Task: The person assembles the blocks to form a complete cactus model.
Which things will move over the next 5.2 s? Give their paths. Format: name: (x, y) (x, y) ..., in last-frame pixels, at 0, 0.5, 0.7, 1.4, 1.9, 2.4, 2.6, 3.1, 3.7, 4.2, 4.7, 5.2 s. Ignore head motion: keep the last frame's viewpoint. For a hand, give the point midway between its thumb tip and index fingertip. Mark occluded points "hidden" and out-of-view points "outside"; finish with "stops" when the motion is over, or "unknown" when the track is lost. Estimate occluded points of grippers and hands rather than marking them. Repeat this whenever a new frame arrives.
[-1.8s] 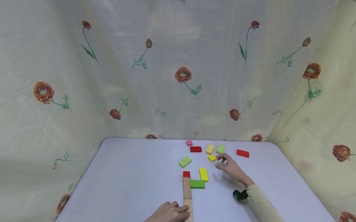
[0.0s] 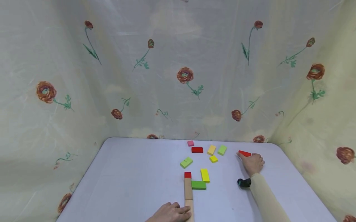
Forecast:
red rectangular block: (245, 154) (244, 153) (244, 153) (238, 158) (236, 161) (225, 167) (220, 168) (211, 166) (206, 161) (204, 162) stops
small yellow square block: (214, 159) (214, 159) (214, 159) (214, 159) (214, 159) (214, 159) (214, 159) (209, 156) (204, 153) stops
right hand: (245, 153) (245, 153) (246, 154) (239, 156) (236, 158) (227, 164) (222, 164) (212, 162) (208, 158) (206, 158) stops

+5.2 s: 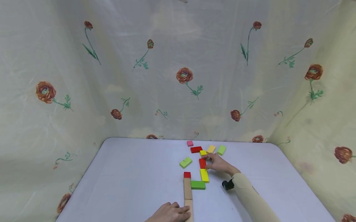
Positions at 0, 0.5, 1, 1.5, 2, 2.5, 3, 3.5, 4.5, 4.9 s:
right hand: (204, 159) (205, 159) (207, 157) (209, 157) (221, 150) (227, 148) (224, 147) (200, 150) (189, 159) (190, 159)

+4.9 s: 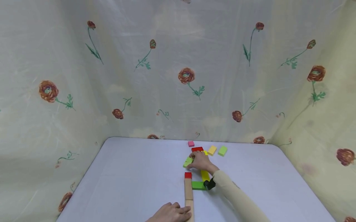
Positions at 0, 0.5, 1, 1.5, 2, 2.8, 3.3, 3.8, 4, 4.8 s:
right hand: (191, 159) (191, 160) (191, 162) (191, 162) (191, 163) (208, 143) (225, 143) (227, 147) (226, 148) (225, 151)

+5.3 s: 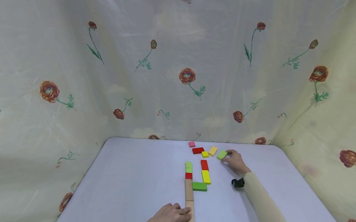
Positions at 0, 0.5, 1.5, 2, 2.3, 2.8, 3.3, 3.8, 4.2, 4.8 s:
light green plain block: (222, 155) (218, 151) (192, 152) (189, 155) stops
right hand: (225, 153) (222, 149) (196, 149) (192, 151) (192, 152) (191, 153) (191, 153) (193, 150) (203, 148) (208, 164)

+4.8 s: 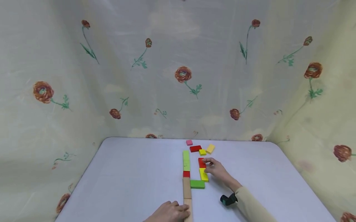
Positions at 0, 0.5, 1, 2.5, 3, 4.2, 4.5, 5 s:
left hand: (194, 215) (198, 195) (194, 152) (193, 142) (191, 143) (190, 146) (190, 146) (194, 143)

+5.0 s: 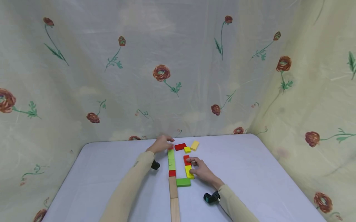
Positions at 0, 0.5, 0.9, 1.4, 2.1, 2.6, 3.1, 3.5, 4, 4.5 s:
red rectangular block: (180, 147) (180, 147) (181, 146) (183, 146) (183, 145) (182, 145) (171, 144) (160, 153) (159, 154) (157, 162)
left hand: (178, 142) (184, 143) (187, 145) (186, 146) (185, 145) (185, 143) (175, 143) (165, 150) (164, 152) (162, 159)

